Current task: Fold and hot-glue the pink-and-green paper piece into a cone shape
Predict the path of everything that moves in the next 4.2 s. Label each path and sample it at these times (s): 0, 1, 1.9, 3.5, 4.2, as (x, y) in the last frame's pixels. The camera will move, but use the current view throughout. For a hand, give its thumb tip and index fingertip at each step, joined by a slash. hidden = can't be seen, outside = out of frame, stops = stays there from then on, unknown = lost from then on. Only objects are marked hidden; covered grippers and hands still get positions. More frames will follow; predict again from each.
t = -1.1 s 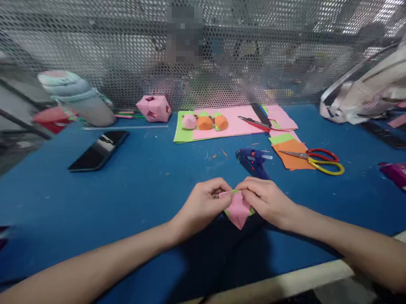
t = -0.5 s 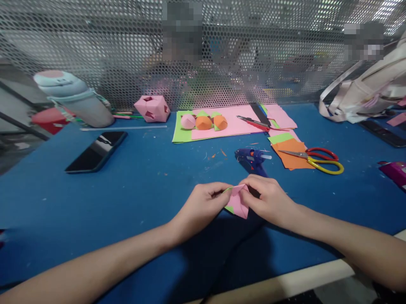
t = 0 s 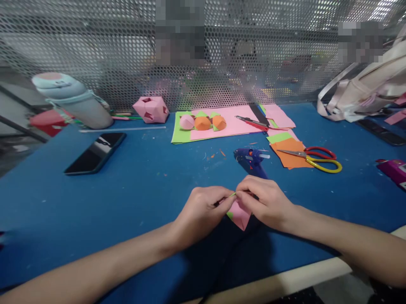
pink-and-green folded paper piece: (240, 213) (234, 191) (232, 198) (228, 186) (227, 187)
left hand: (233, 197)/(233, 208) (228, 184)/(228, 190) (233, 186)/(237, 183) (225, 175)/(231, 176) (226, 176)/(229, 176)
right hand: (241, 192)/(239, 201) (238, 189)/(237, 184) (241, 186)/(239, 193) (287, 156)/(278, 148) unknown

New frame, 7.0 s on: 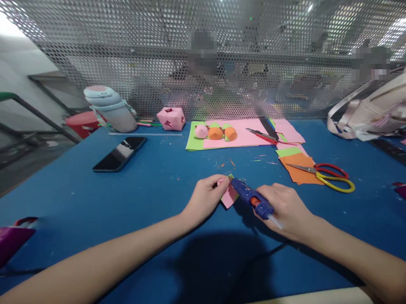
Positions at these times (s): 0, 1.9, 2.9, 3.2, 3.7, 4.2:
pink-and-green folded paper piece: (229, 192) (230, 189) (243, 216) (244, 216) (243, 216) (242, 220)
dark blue hot glue gun: (252, 198) (263, 170) stops
left hand: (230, 180)/(233, 186) (228, 179)/(231, 181) (244, 201)/(247, 207) (242, 200)/(243, 203) stops
right hand: (259, 204)/(257, 201) (258, 178)/(262, 174) (249, 204)/(249, 205) (252, 204)/(250, 204) (257, 203)/(246, 208) (250, 206)/(246, 206)

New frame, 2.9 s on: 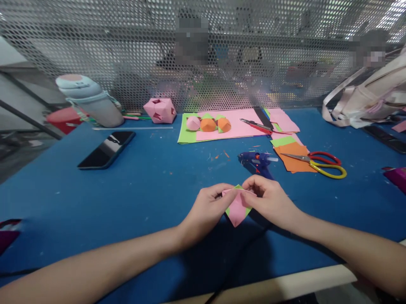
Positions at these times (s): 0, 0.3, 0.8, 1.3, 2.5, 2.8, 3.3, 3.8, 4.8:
pink-and-green folded paper piece: (237, 206) (238, 206) (237, 206) (237, 210) (241, 203) (238, 198) (237, 195) (236, 195) (224, 177)
left hand: (237, 191)/(241, 197) (236, 191)/(237, 193) (235, 191)/(238, 195) (235, 193)/(235, 195) (233, 195)/(230, 198) (235, 193)/(227, 196) (233, 191)/(226, 192) (234, 187)/(225, 193) (222, 168)/(217, 173)
right hand: (243, 194)/(243, 195) (246, 194)/(244, 194) (251, 193)/(239, 198) (244, 195)/(240, 196) (244, 192)/(240, 196) (242, 192)/(238, 187) (245, 188)/(243, 192) (242, 189)/(248, 200) (253, 201)/(253, 201)

